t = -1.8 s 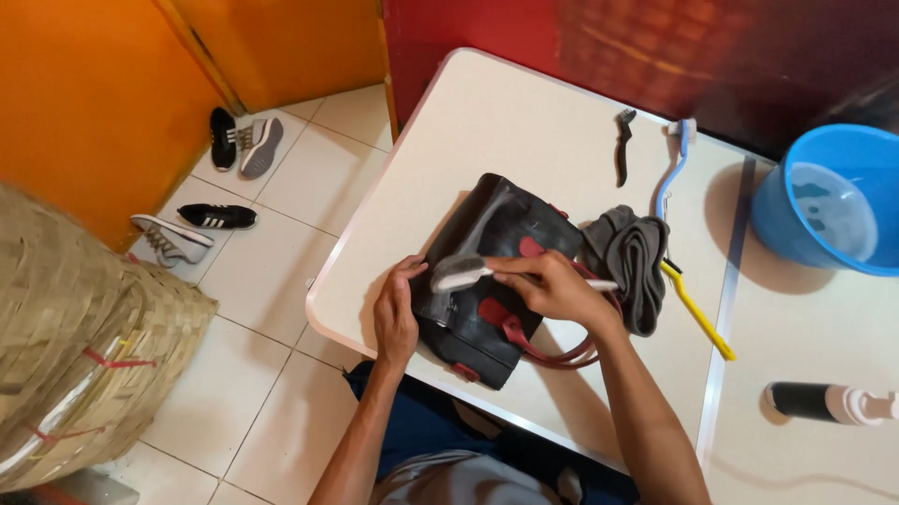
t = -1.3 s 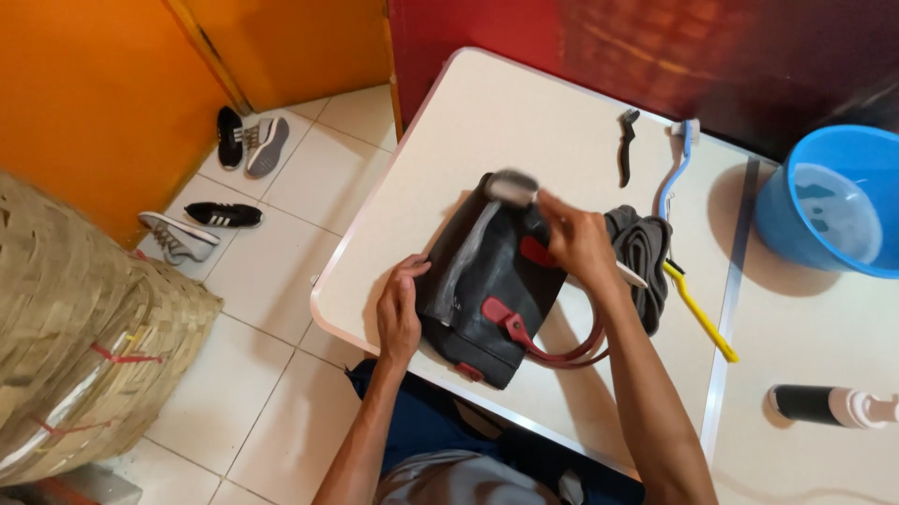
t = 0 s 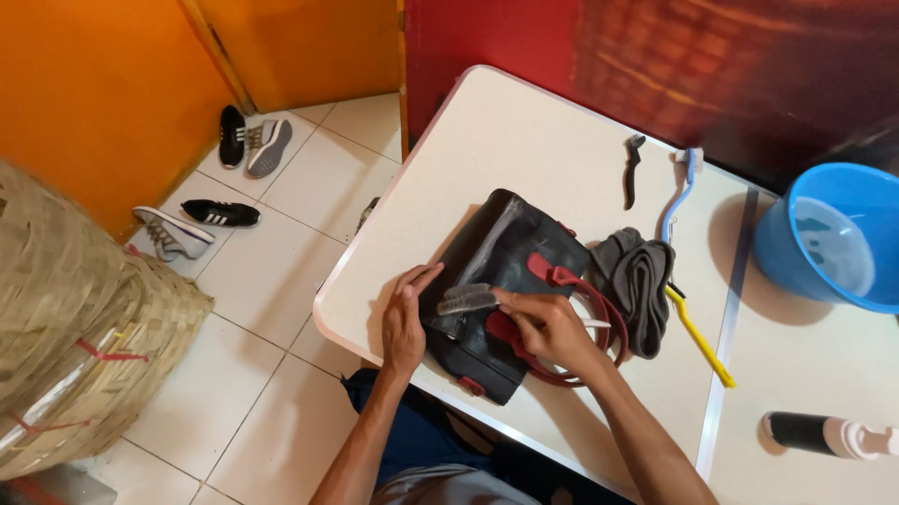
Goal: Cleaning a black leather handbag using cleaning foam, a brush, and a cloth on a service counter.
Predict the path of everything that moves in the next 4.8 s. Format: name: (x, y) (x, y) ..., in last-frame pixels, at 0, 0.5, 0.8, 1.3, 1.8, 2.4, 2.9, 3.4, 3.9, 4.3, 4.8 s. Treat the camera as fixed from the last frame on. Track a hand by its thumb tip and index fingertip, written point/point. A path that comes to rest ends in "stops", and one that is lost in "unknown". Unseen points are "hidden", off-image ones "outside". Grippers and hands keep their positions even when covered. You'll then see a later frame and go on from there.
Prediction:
white long-handled brush: (517, 309) (527, 327) (542, 334) (594, 301) (786, 357) (746, 392) (709, 393) stops
dark gray cloth: (635, 285) (635, 285) (635, 285) (635, 285) (635, 285) (635, 285) (635, 285) (658, 253) (508, 280) (520, 269) (555, 235)
left hand: (406, 287)/(443, 271) (405, 286)/(444, 268) (404, 287)/(444, 269) (402, 286)/(443, 269) (394, 440)/(400, 417) (405, 432)/(406, 415) (475, 370)/(399, 314) (472, 337)/(412, 303) (452, 331)/(426, 305) (463, 332)/(417, 298) (473, 331)/(422, 301)
right hand: (526, 305)/(509, 294) (516, 323)/(493, 313) (522, 326)/(499, 315) (555, 299)/(535, 281) (700, 379)/(714, 349) (696, 409)/(709, 387) (640, 336)/(663, 334) (692, 232)/(702, 236) (437, 338)/(431, 328) (464, 284)/(470, 269) (518, 206)/(529, 186)

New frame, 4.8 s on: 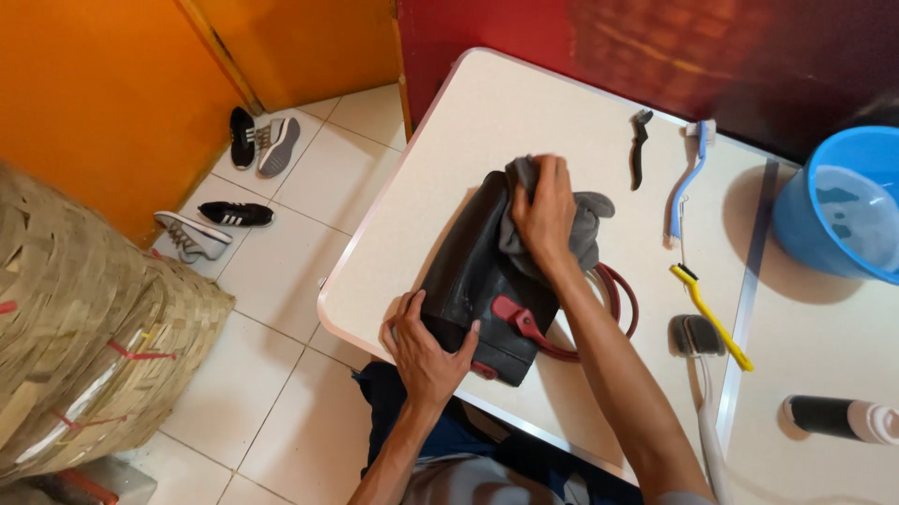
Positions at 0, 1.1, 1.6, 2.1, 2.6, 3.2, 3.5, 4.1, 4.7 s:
black leather handbag with red handles: (499, 281) (503, 285) (497, 281) (501, 283) (507, 283) (513, 280) (505, 276) (505, 274) (492, 301)
dark gray cloth: (556, 222) (532, 258) (553, 249) (533, 266) (548, 263) (636, 180) (597, 208) (591, 199) (609, 199)
left hand: (476, 323)/(422, 294) (472, 324)/(422, 297) (474, 326)/(422, 297) (473, 332)/(424, 297) (485, 336)/(432, 299) (485, 336)/(433, 299) (485, 332)/(433, 297) (482, 332)/(430, 296) (452, 358)/(404, 312)
right hand: (518, 193)/(527, 173) (464, 294)/(460, 269) (510, 206)/(519, 193) (480, 308)/(482, 284) (503, 318)/(506, 304) (675, 137)/(688, 156) (525, 253)/(527, 245) (536, 235)/(522, 222) (641, 171)/(661, 131)

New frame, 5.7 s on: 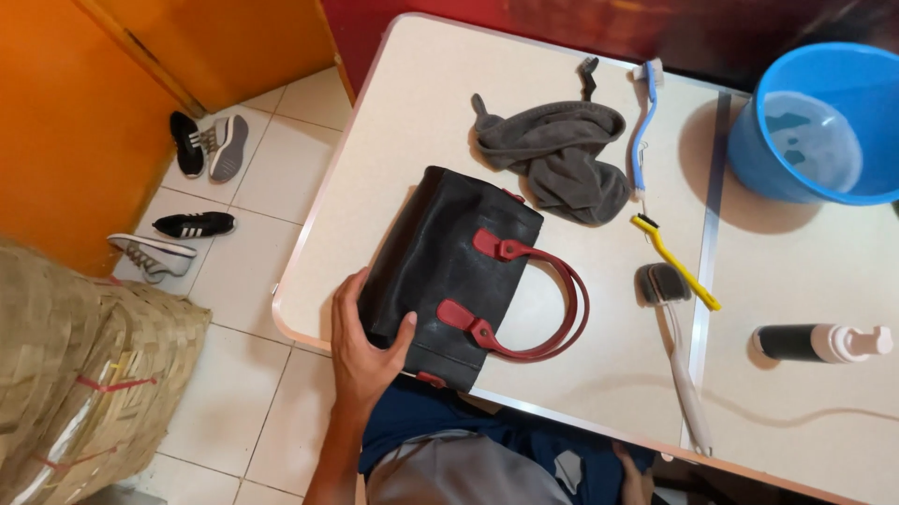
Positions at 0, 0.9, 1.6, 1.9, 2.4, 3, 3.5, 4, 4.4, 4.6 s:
black leather handbag with red handles: (452, 276) (455, 276) (451, 265) (441, 262) (452, 264) (458, 268) (467, 271) stops
white long-handled brush: (678, 356) (678, 356) (678, 356) (678, 356) (678, 356) (678, 356) (688, 345) (578, 324) (620, 308) (568, 317)
black and white foam pump bottle: (819, 342) (818, 346) (544, 319) (512, 299) (624, 280) (801, 318) stops
left hand: (412, 313)/(366, 270) (400, 359)/(351, 279) (412, 320)/(386, 274) (407, 318)/(381, 274) (410, 320)/(384, 277) (412, 321)/(387, 277) (424, 311)/(403, 258) (428, 314)/(399, 261) stops
right hand: (620, 445)/(640, 453) (783, 320)/(833, 337) (538, 338)/(530, 279) (511, 321)/(484, 266) (603, 296)/(634, 223) (785, 333)/(888, 361) (677, 350)/(693, 339) (584, 335)/(563, 301) (610, 318)/(584, 285) (570, 320)/(545, 293)

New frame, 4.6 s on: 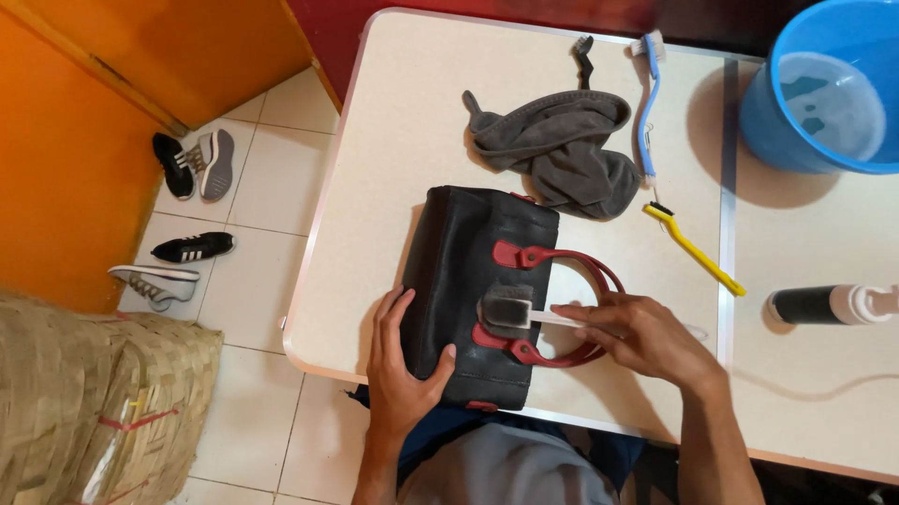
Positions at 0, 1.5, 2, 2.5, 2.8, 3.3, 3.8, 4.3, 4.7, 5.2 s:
white long-handled brush: (590, 324) (655, 293) (598, 273) (584, 287) (592, 284) (570, 293) (577, 279) (618, 280) (604, 274) (626, 257)
left hand: (448, 344)/(410, 295) (480, 382)/(428, 324) (466, 397)/(427, 338) (482, 392)/(450, 341) (461, 381)/(451, 342) (429, 179)/(431, 184) (400, 183)/(422, 193) (409, 185)/(405, 212) (410, 180)/(400, 214) (406, 177)/(397, 214)
right hand: (593, 328)/(564, 302) (629, 298)/(609, 268) (588, 284)/(561, 258) (582, 284)/(561, 258) (590, 285)/(566, 254) (563, 296)/(545, 268) (566, 292)/(548, 271) (595, 291)/(577, 279) (594, 281)/(570, 264) (617, 263)/(590, 260)

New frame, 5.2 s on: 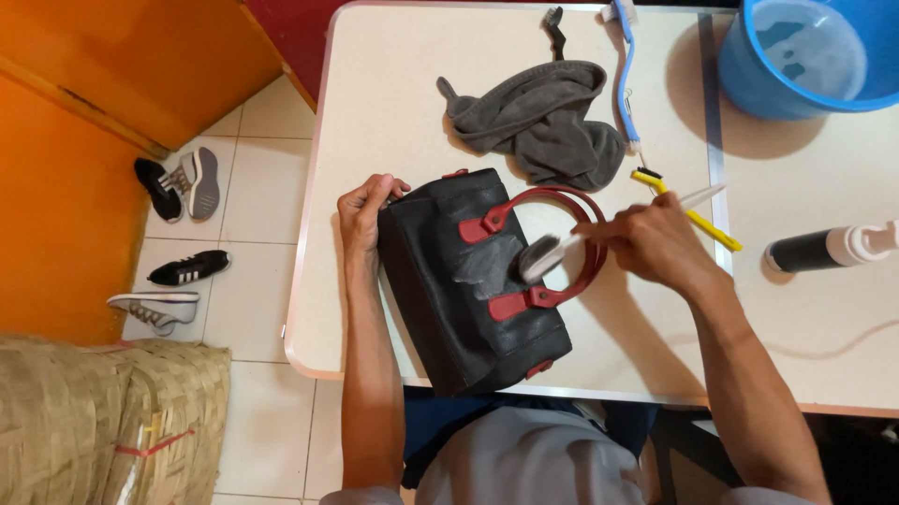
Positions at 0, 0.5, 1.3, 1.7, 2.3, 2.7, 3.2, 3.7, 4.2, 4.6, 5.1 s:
black leather handbag with red handles: (472, 281) (460, 291) (488, 279) (492, 277) (494, 275) (492, 277) (488, 284) (488, 283) (491, 281) (492, 278) (495, 273)
white long-handled brush: (618, 227) (602, 251) (604, 223) (596, 222) (620, 215) (636, 230) (674, 210) (630, 239) (603, 239) (637, 224) (640, 219)
left hand: (387, 173)/(383, 211) (377, 173)/(381, 214) (395, 178)/(406, 209) (396, 180)/(410, 208) (397, 181)/(411, 208) (396, 181)/(410, 208) (394, 180)/(409, 207) (396, 179)/(410, 209) (394, 179)/(403, 212) (390, 182)/(397, 216) (387, 185)/(397, 218)
right hand: (609, 234)/(582, 235) (591, 255)/(566, 247) (582, 248)/(558, 247) (588, 236)/(561, 236) (598, 232)/(577, 227) (618, 242)/(588, 232) (649, 229)/(613, 230) (567, 275)/(569, 253) (544, 271)/(550, 254) (557, 250)/(570, 243) (555, 244)/(568, 240)

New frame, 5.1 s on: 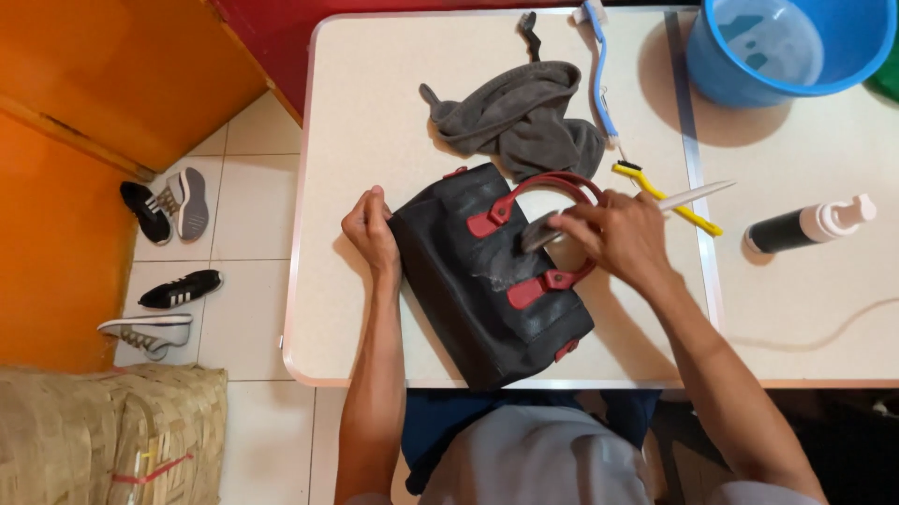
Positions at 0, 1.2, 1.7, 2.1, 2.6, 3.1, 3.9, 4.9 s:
black leather handbag with red handles: (489, 275) (495, 277) (496, 278) (495, 276) (497, 274) (522, 313) (575, 330) (569, 329)
white long-handled brush: (625, 213) (567, 240) (610, 229) (610, 217) (616, 240) (679, 322) (674, 353) (695, 388)
left hand: (379, 194)/(390, 226) (380, 197)/(393, 230) (381, 197)/(393, 231) (379, 197)/(390, 230) (381, 194)/(390, 229) (436, 294)/(416, 314) (502, 385)/(495, 409) (496, 327)/(476, 323)
right hand: (546, 242)/(558, 238) (516, 236)/(531, 235) (536, 229)/(553, 237) (542, 221)/(563, 234) (552, 241)/(569, 243) (626, 302)/(611, 284) (635, 344)/(593, 302) (686, 398)/(644, 342)

